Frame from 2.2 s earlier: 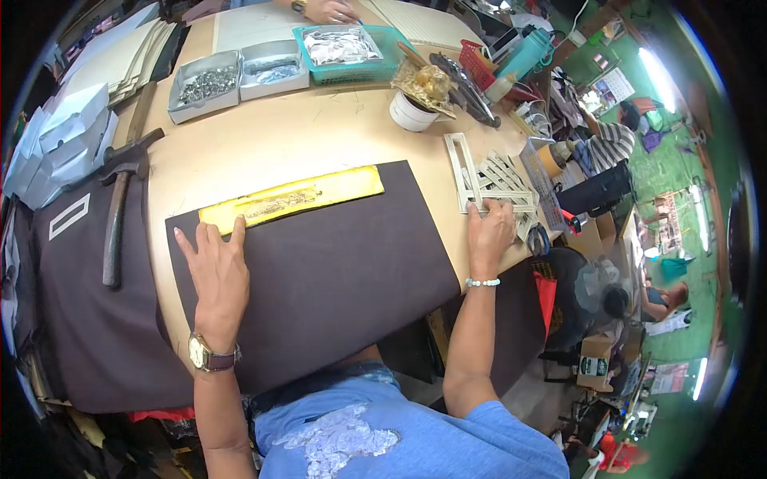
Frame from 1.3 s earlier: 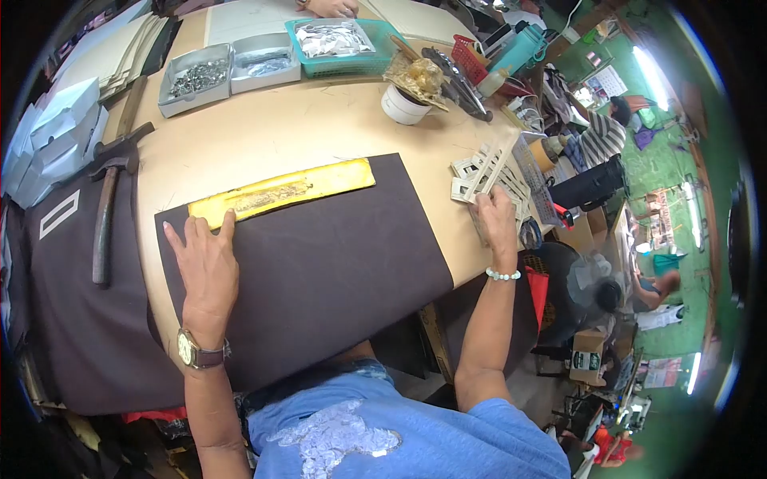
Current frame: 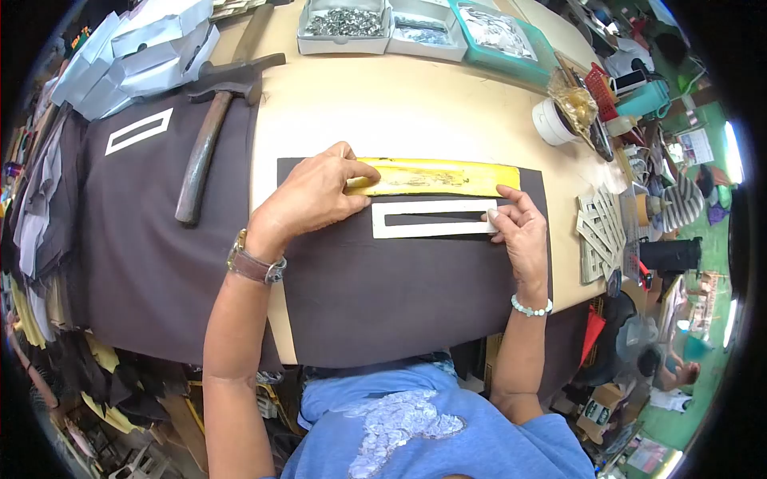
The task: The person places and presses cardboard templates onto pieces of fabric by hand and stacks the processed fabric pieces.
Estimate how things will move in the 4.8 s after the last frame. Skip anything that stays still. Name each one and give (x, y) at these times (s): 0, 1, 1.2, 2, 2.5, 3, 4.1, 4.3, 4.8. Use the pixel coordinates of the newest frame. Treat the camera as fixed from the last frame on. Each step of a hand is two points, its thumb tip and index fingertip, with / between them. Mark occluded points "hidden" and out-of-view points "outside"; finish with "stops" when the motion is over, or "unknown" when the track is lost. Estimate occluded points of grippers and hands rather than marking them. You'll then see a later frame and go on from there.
yellow guide strip: (431, 177) (431, 177) (431, 177) (431, 177) (431, 177) (431, 177) (433, 167) (431, 99) (440, 88)
dark brown fabric piece: (410, 266) (410, 266) (410, 266) (410, 266) (410, 266) (410, 266) (410, 266) (410, 266) (434, 264)
left hand: (363, 197)/(372, 177) (373, 210)/(372, 179) (372, 212)/(372, 179) (366, 219)/(377, 209) (355, 237)/(381, 214) (349, 239)/(383, 214) (337, 294)/(304, 251) (340, 300)/(308, 262) (347, 328)/(328, 282)
right hand: (491, 209)/(496, 190) (493, 209)/(507, 191) (492, 208)/(507, 189) (499, 221)/(493, 206) (431, 227)/(433, 188) (524, 222)/(535, 189) (460, 199)/(456, 170) (432, 123)/(438, 96) (544, 249)/(548, 254)

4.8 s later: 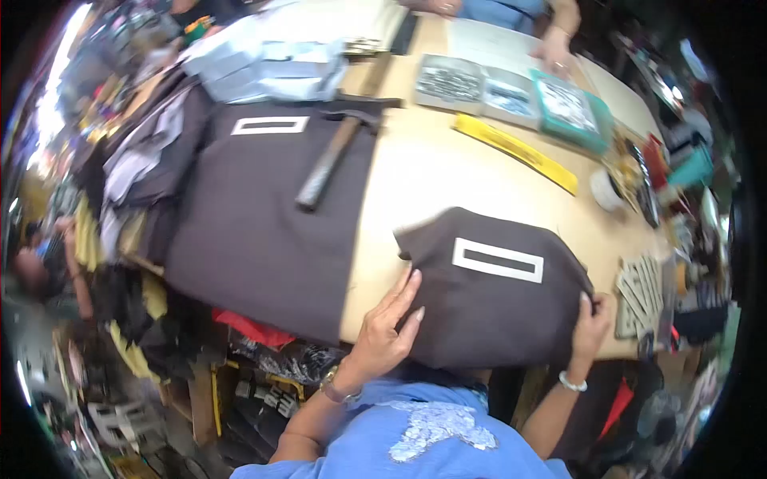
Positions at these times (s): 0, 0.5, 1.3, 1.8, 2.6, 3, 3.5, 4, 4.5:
slotted cardboard template: (499, 260) (195, 88) (261, 129) (270, 128) stops
dark brown fabric piece: (494, 293) (249, 243) (270, 227) (277, 208) stops
claw hammer: (337, 146) hidden hidden hidden hidden hidden hidden (383, 155) (337, 136)
left hand: (420, 315)/(417, 274) (93, 199)/(74, 154) (216, 157)/(200, 143) (236, 126)/(219, 117) (291, 123)/(272, 110) (305, 121)/(283, 111) (307, 122)/(287, 111) (312, 125)/(286, 112) (306, 122)/(287, 111)
right hand: (585, 297)/(588, 302) (400, 129)/(413, 81) (352, 153)/(363, 127) (355, 154)/(365, 132) (353, 151)/(364, 133) (356, 148)/(368, 129) (359, 143)/(381, 110) (372, 141)/(404, 105) (324, 122)/(337, 98)

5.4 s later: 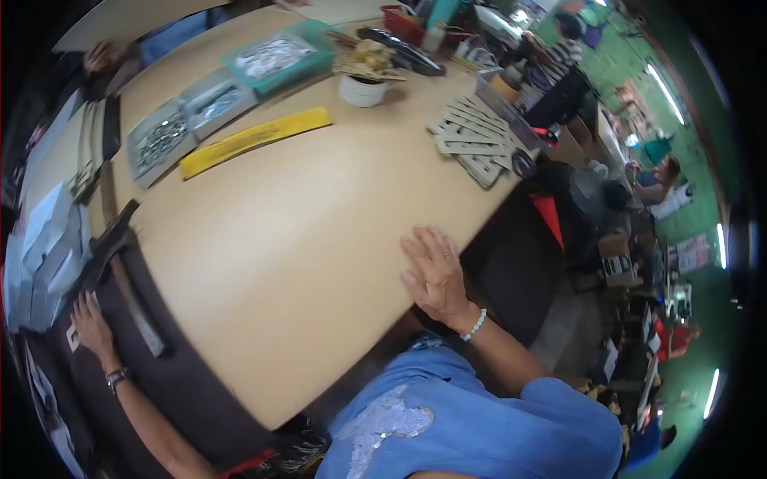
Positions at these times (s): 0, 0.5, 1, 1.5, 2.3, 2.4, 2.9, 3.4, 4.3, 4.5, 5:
yellow guide strip: (255, 139) (255, 139) (255, 139) (255, 139) (255, 139) (255, 139) (255, 139) (253, 137) (298, 237) (297, 242) (302, 241)
dark brown fabric piece: (515, 269) (515, 269) (515, 257) (393, 235) (305, 261) (306, 265) (327, 281) (325, 291) (336, 299) stops
left hand: (91, 308)/(83, 291) (83, 301)/(67, 290) (144, 302)/(100, 278) (340, 295)/(321, 273) (376, 317)/(325, 277) (378, 321)/(325, 282) (389, 363)/(342, 322) (409, 327)/(380, 290) (298, 306)/(246, 285) (289, 314)/(234, 298) (277, 312)/(227, 296)
right hand: (398, 280)/(406, 239) (487, 240)/(503, 219) (543, 231)/(528, 226) (381, 159)/(320, 144) (371, 244)/(380, 179) (372, 272)/(375, 213) (404, 286)/(406, 231) (251, 140)/(254, 122) (371, 224)/(380, 182) unknown

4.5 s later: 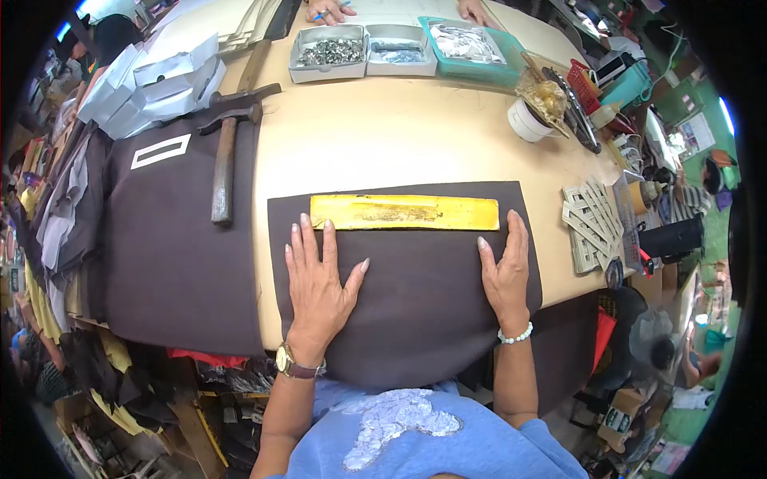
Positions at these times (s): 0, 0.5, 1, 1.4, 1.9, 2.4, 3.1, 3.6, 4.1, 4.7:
dark brown fabric piece: (401, 281) (401, 281) (401, 281) (407, 273) (403, 243) (404, 255) (409, 268) stops
left hand: (360, 265)/(324, 220) (350, 257)/(318, 214) (356, 264)/(327, 219) (383, 297)/(365, 247) unknown

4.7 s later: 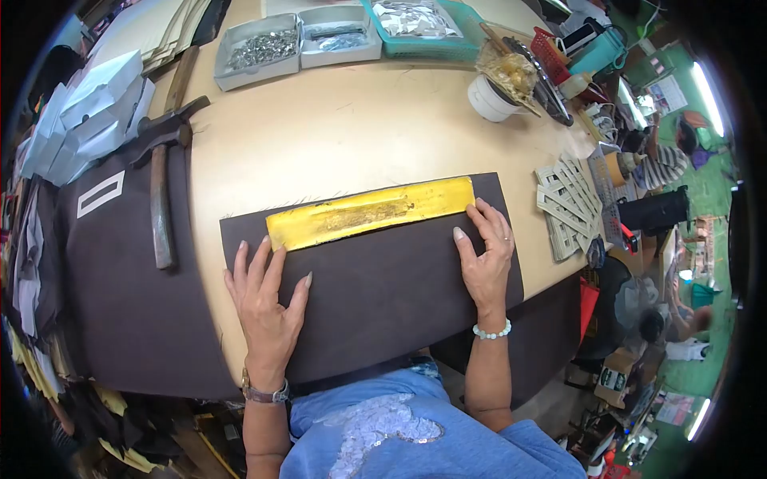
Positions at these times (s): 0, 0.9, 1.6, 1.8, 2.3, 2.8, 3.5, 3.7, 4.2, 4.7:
left hand: (300, 283)/(280, 247) (302, 280)/(279, 242) (300, 280)/(279, 240) (300, 280)/(279, 241) (301, 281)/(280, 241) (302, 280)/(278, 244) (301, 281)/(278, 241) (299, 281)/(278, 243) (309, 266)/(302, 234) (317, 255)/(331, 217)
right hand: (457, 232)/(470, 208) (456, 233)/(468, 210) (454, 234)/(468, 212) (453, 235)/(468, 211) (451, 235)/(468, 209) (452, 235)/(466, 209) (450, 237)/(467, 209) (449, 235)/(466, 209) (423, 225)/(446, 192) (428, 231)/(446, 194)

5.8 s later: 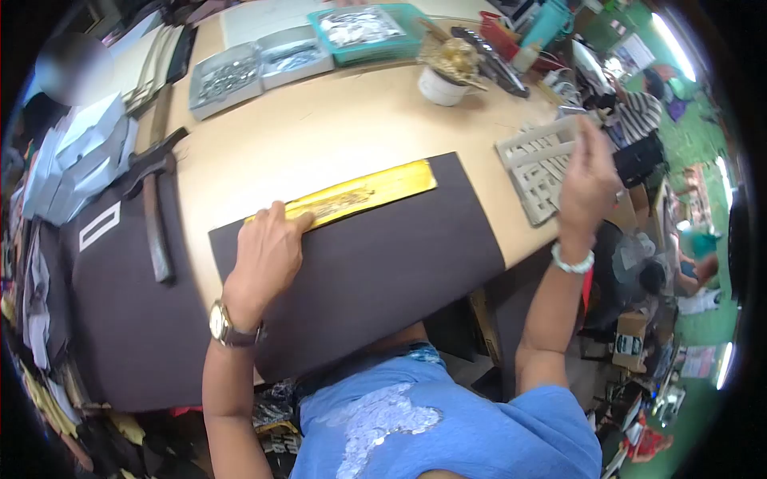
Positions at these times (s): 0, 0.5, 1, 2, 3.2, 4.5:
slotted cardboard template: (549, 140) (346, 239) stops
left hand: (290, 232)/(303, 218) (278, 227)/(278, 212) (286, 250)/(278, 213) (286, 251)/(280, 214) (280, 283)/(300, 255) (273, 305)/(264, 271)
right hand: (580, 138)/(585, 114) (404, 213)/(399, 197) (407, 210)/(403, 196) (404, 209)/(417, 185) (361, 247)/(353, 211) (411, 219)/(405, 191)

